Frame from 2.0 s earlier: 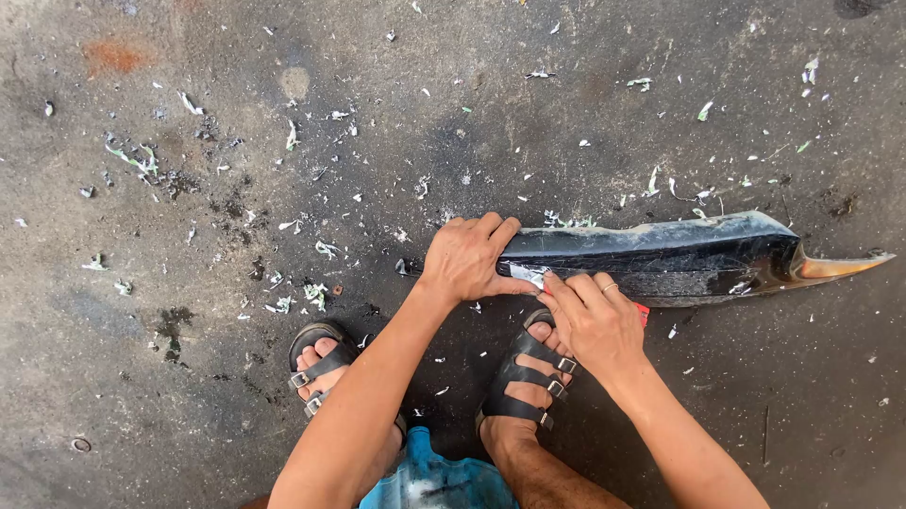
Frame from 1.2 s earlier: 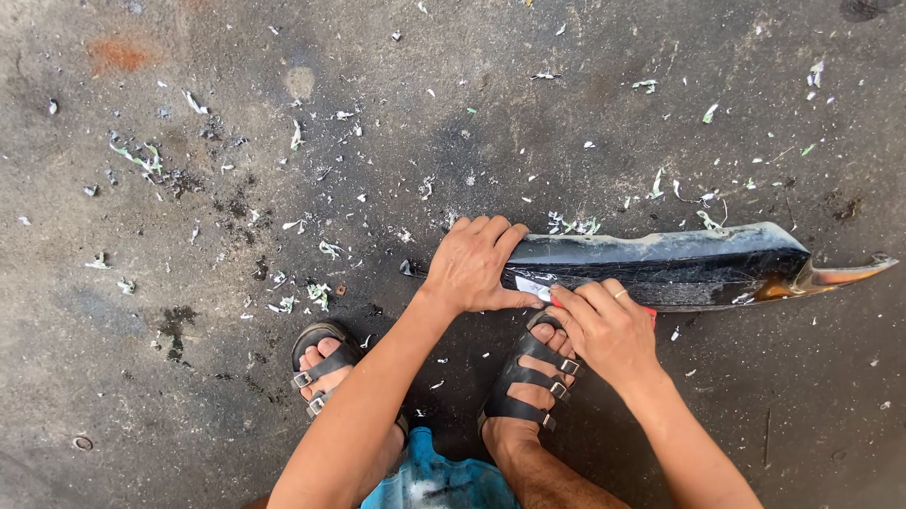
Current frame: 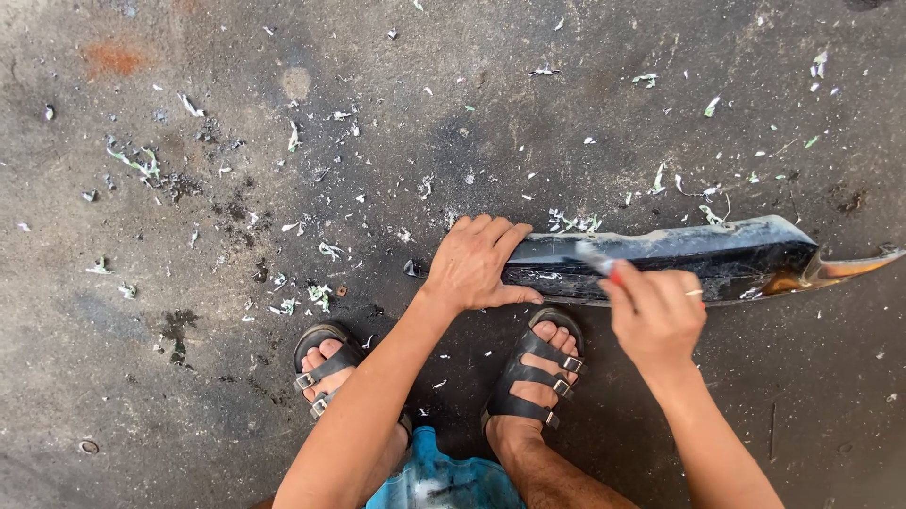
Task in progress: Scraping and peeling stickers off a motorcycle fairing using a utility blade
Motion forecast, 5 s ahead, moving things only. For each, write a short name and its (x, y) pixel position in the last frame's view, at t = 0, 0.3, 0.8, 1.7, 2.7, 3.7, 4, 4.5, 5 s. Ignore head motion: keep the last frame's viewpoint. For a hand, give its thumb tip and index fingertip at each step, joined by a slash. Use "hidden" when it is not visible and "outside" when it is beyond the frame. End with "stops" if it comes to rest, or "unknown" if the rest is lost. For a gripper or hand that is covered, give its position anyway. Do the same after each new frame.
red utility knife: (623, 277) (607, 308) (591, 299) (590, 300) (587, 294) (584, 301) (584, 302) (584, 304) (579, 308)
right hand: (604, 280)/(614, 265) (591, 308)/(598, 291) (560, 301)/(563, 293) (559, 300)/(560, 288) (558, 296)/(562, 286) (555, 301)/(556, 289) (554, 302)/(557, 290) (553, 303)/(555, 290) (548, 308)/(552, 296)

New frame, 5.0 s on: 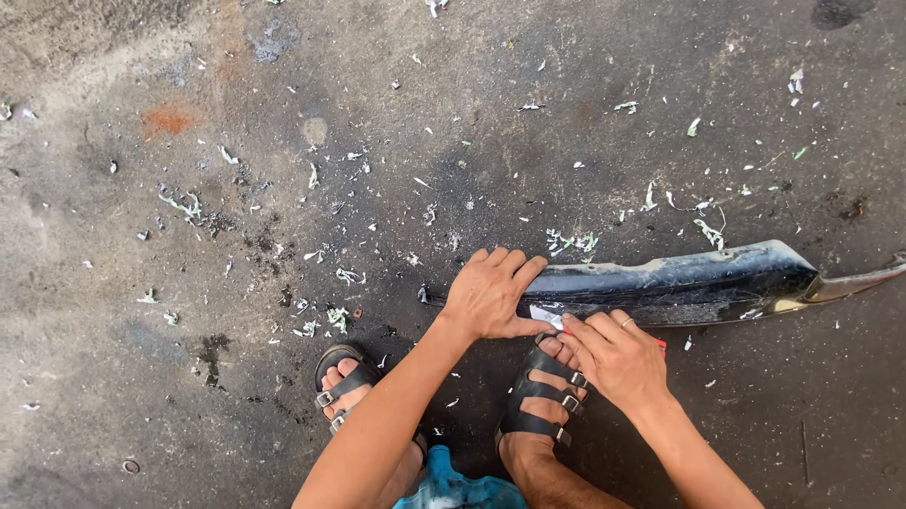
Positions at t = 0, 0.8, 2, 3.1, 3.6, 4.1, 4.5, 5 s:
red utility knife: (595, 332) (578, 330) (590, 329) (605, 325) (605, 317) (600, 321) (604, 322) (601, 333)
left hand: (551, 332)/(541, 259) (535, 335)/(539, 255) (522, 325)/(530, 248) (520, 322)/(525, 244) (559, 326)/(556, 250) (554, 326)/(553, 250) (558, 318)/(549, 252) (563, 320)/(546, 255)
right hand: (564, 332)/(567, 320) (547, 330)/(548, 318) (562, 327)/(567, 313) (578, 325)/(583, 311) (574, 315)/(577, 308) (571, 322)/(571, 313) stops

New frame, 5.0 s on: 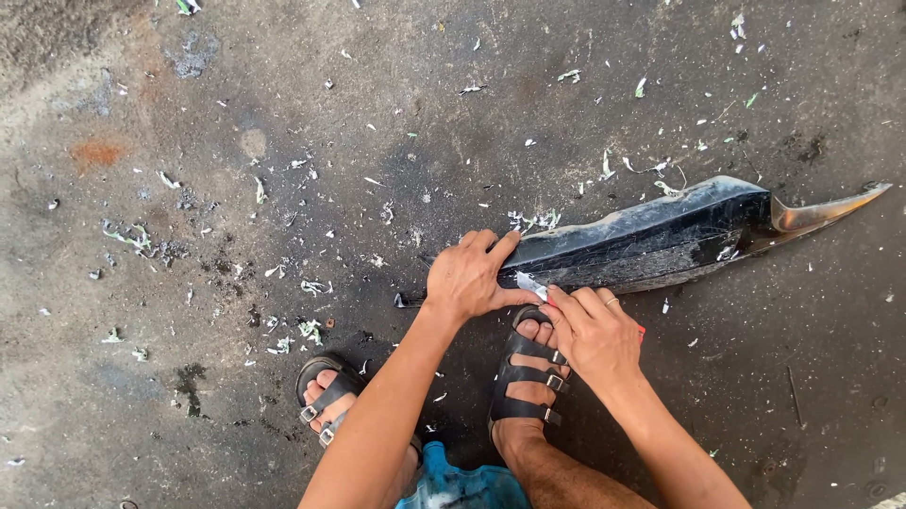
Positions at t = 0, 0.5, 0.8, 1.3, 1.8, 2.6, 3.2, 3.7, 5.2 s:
red utility knife: (573, 308) (566, 321) (568, 316) (562, 325) (564, 324) (562, 326) (565, 327) (562, 325) (623, 321)
left hand: (536, 300)/(514, 236) (540, 312)/(516, 236) (534, 316)/(518, 237) (540, 314)/(512, 239) (546, 316)/(525, 238) (542, 321)/(526, 237) (546, 318)/(524, 238) (543, 322)/(524, 240) (533, 320)/(527, 233)
right hand: (546, 305)/(549, 291) (548, 317)/(552, 304) (541, 316)/(541, 302) (547, 320)/(552, 308) (549, 319)/(555, 309) (545, 320)/(551, 308) (550, 321)/(555, 309) (543, 322)/(549, 307) (600, 305)/(610, 303)

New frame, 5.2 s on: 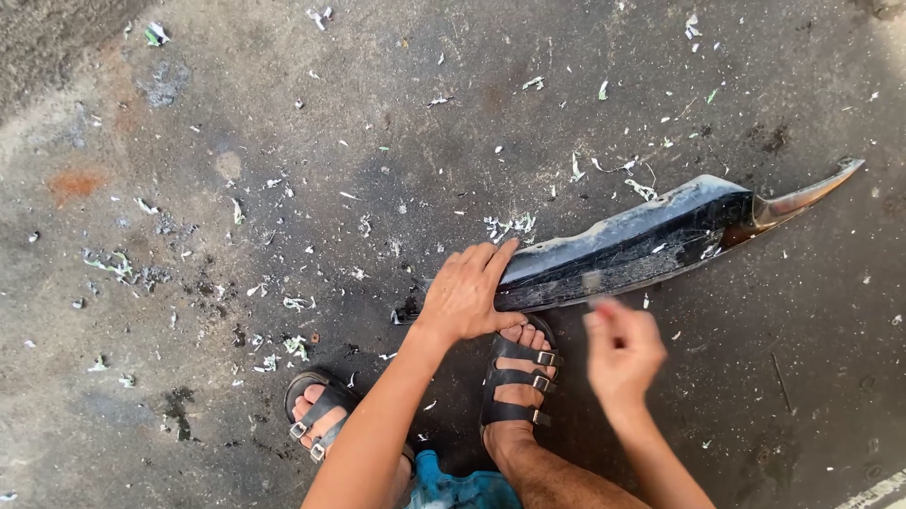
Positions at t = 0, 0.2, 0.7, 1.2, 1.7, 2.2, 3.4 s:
red utility knife: (612, 322) (543, 330) (543, 326) (539, 328) (641, 292) (657, 256) (565, 305)
scraped black fairing panel: (634, 246) (643, 244) (633, 245) (630, 244) (648, 233) (646, 221) (621, 198)
left hand: (523, 327)/(512, 241) (520, 335)/(509, 246) (517, 324)/(498, 254) (514, 328)/(491, 253) (509, 302)/(489, 239) (532, 301)/(530, 251) (466, 291)/(465, 213)
right hand: (588, 308)/(598, 305) (528, 330)/(532, 317) (527, 324)/(530, 314) (521, 324)/(526, 312) (622, 290)/(634, 282) (644, 257)/(655, 249) (556, 314)/(559, 299)

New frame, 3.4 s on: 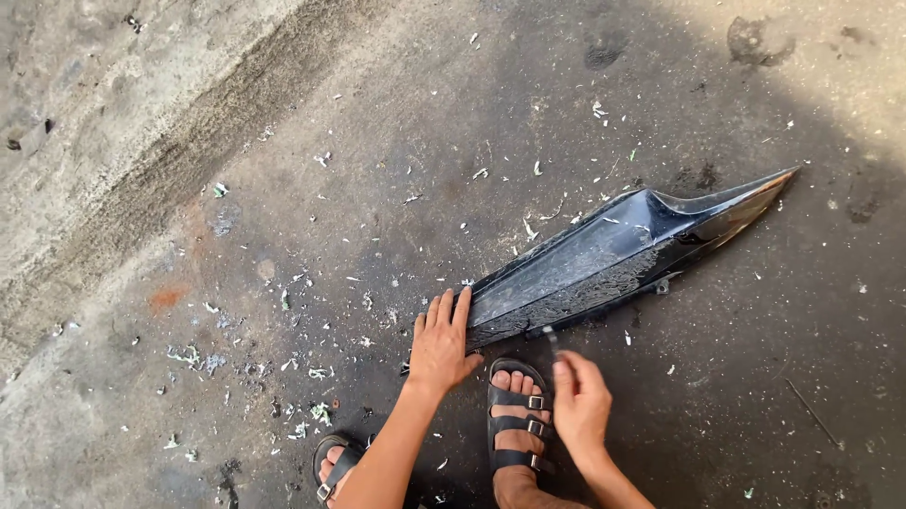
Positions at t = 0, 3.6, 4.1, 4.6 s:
red utility knife: (562, 362) (715, 39) hidden hidden
scraped black fairing panel: (595, 262) hidden (541, 271) (541, 271)
black fairing with green sticker: hidden outside (836, 59) (884, 224)
right hand: (554, 370)/(557, 357) (724, 73)/(729, 39) unknown

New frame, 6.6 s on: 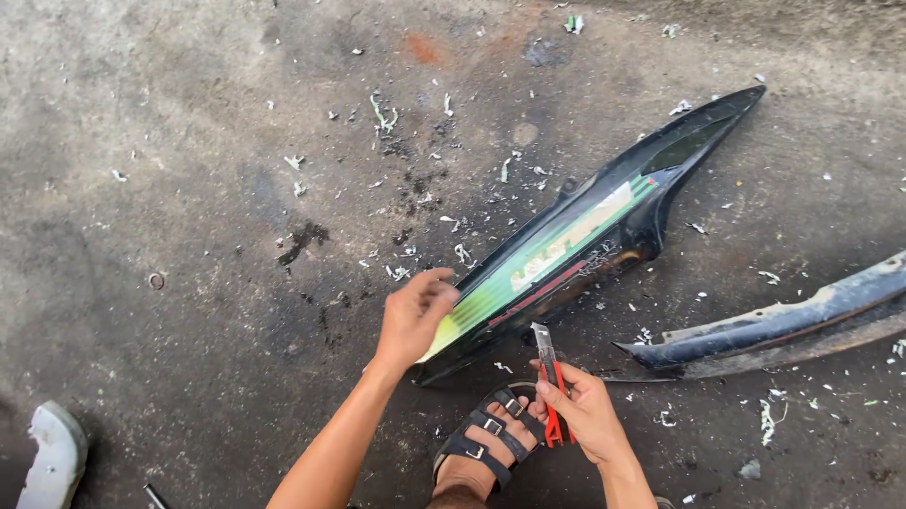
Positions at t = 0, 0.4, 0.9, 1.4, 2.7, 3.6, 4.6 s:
red utility knife: (552, 382) (536, 395) (562, 386) (606, 363) (599, 405) (583, 425) (580, 423)
black fairing with green sticker: (573, 247) (576, 239) (597, 248) (596, 251) (586, 311) (609, 327) (593, 323)
left hand: (453, 297)/(450, 273) (500, 348)/(502, 333) (459, 325)/(442, 282) (564, 312)/(542, 226) (529, 324)/(528, 292) (536, 440)/(523, 337) (516, 384)/(510, 338)
right hand: (539, 388)/(532, 368) (528, 404)/(520, 395) (572, 377)/(548, 382) (603, 382)/(613, 346) (594, 418)/(594, 387) (568, 438)/(562, 414) (576, 432)/(577, 408)

